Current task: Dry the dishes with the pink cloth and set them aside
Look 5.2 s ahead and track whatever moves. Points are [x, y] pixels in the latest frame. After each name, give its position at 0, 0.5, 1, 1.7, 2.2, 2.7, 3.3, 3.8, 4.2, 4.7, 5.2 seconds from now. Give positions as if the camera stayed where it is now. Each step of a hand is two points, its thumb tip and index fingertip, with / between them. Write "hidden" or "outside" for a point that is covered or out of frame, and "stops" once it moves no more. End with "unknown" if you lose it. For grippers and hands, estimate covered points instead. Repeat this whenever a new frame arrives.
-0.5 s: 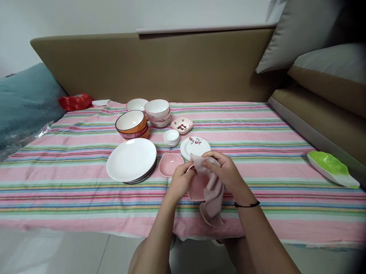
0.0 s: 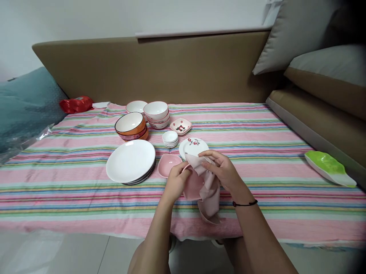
pink dish with green leaf handle: [195, 183] [195, 180] [194, 176] [193, 181] [192, 181] [190, 180] [188, 168] [192, 177] [194, 182] stops
left hand: [190, 171]/[197, 171] [188, 171]/[198, 166] [188, 168]/[197, 164] [189, 170]/[196, 173] [187, 170]/[195, 172] [186, 170]/[194, 169] [177, 164]/[179, 165] [184, 168]/[191, 168] [186, 172]/[195, 171] [186, 171]/[192, 173] [187, 173]/[196, 170]
right hand: [202, 163]/[199, 156] [202, 161]/[201, 156] [207, 156]/[204, 152] [200, 159]/[205, 162] [201, 157]/[205, 163] [201, 158]/[201, 164] [210, 153]/[207, 150] [205, 156]/[204, 162] [197, 163]/[200, 165] [196, 161]/[196, 161] [195, 165]/[197, 157]

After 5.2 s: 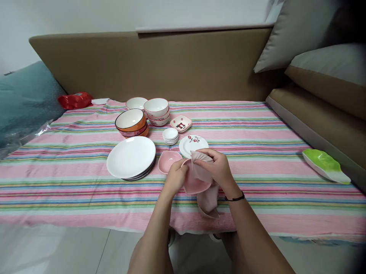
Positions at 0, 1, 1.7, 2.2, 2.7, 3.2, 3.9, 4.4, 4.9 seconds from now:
left hand: [187, 169]/[196, 166] [187, 168]/[197, 167] [191, 166]/[196, 169] [193, 164]/[198, 166] [199, 160]/[199, 164] [198, 161]/[198, 166] [198, 160]/[198, 166] [196, 162]/[194, 168] [195, 161]/[192, 169]
right hand: [195, 161]/[197, 154] [201, 153]/[204, 163] [193, 162]/[198, 158] [193, 160]/[199, 157] [197, 159]/[199, 155] [198, 160]/[198, 157] [198, 159]/[199, 158] [194, 161]/[194, 158] [193, 164]/[191, 155]

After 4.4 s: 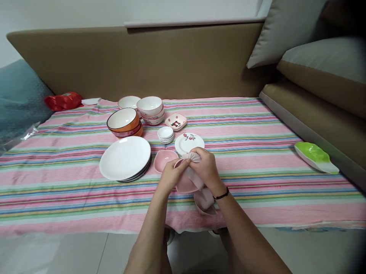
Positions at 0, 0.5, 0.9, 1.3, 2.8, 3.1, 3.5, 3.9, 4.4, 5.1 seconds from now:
pink dish with green leaf handle: [186, 179] [186, 179] [188, 177] [187, 177] [186, 174] [183, 171] [185, 169] [188, 175] [189, 176] [185, 174]
left hand: [191, 160]/[190, 166] [190, 159]/[188, 167] [190, 158]/[191, 164] [191, 160]/[191, 163] [186, 155]/[185, 167] [181, 152]/[183, 162] [182, 151]/[184, 162] [189, 156]/[187, 167] [190, 157]/[190, 169] [183, 155]/[186, 163]
right hand: [189, 159]/[190, 157] [188, 162]/[186, 154] [194, 159]/[188, 150] [192, 159]/[188, 152] [200, 148]/[209, 162] [199, 151]/[195, 149] [200, 149]/[199, 146] [196, 152]/[194, 149] [198, 151]/[197, 154] [197, 157]/[195, 155]

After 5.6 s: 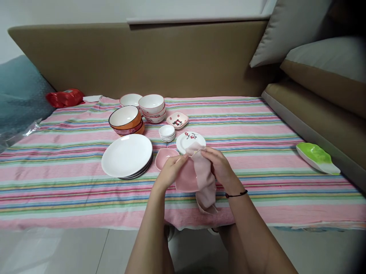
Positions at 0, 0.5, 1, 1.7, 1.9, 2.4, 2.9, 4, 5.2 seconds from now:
pink dish with green leaf handle: [188, 175] [189, 174] [191, 177] [190, 176] [190, 173] [185, 164] [188, 160] [189, 159] [191, 156]
left hand: [188, 156]/[188, 167] [190, 155]/[191, 166] [196, 161]/[196, 169] [191, 156]/[188, 169] [187, 152]/[189, 165] [174, 147]/[179, 159] [174, 148]/[183, 151] [175, 150]/[184, 148] [180, 150]/[187, 145]
right hand: [200, 153]/[196, 153] [197, 155]/[195, 150] [197, 153]/[197, 149] [198, 153]/[195, 156] [198, 155]/[193, 151] [199, 151]/[194, 150] [194, 152]/[194, 153] [198, 153]/[199, 154] [200, 154]/[205, 160]

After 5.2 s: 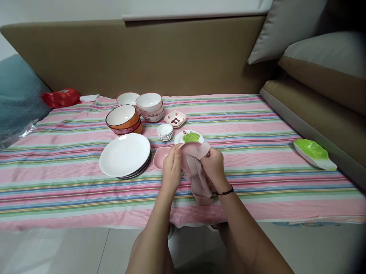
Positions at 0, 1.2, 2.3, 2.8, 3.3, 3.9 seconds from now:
pink dish with green leaf handle: [189, 155] [186, 154] [188, 151] [183, 147] [189, 154] [189, 159]
left hand: [177, 149]/[185, 144] [170, 147]/[179, 146] [178, 144]/[181, 142] unknown
right hand: [198, 153]/[203, 158] [195, 154]/[197, 156] [194, 155]/[200, 157] [197, 152]/[198, 153] [206, 152]/[213, 160] [206, 153]/[212, 159]

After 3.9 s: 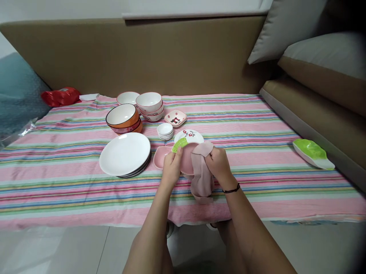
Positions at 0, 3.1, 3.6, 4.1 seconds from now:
left hand: [181, 146]/[187, 147] [175, 145]/[178, 145] [181, 147]/[184, 142] [174, 145]/[176, 143]
right hand: [206, 152]/[212, 159] [203, 146]/[195, 147] unknown

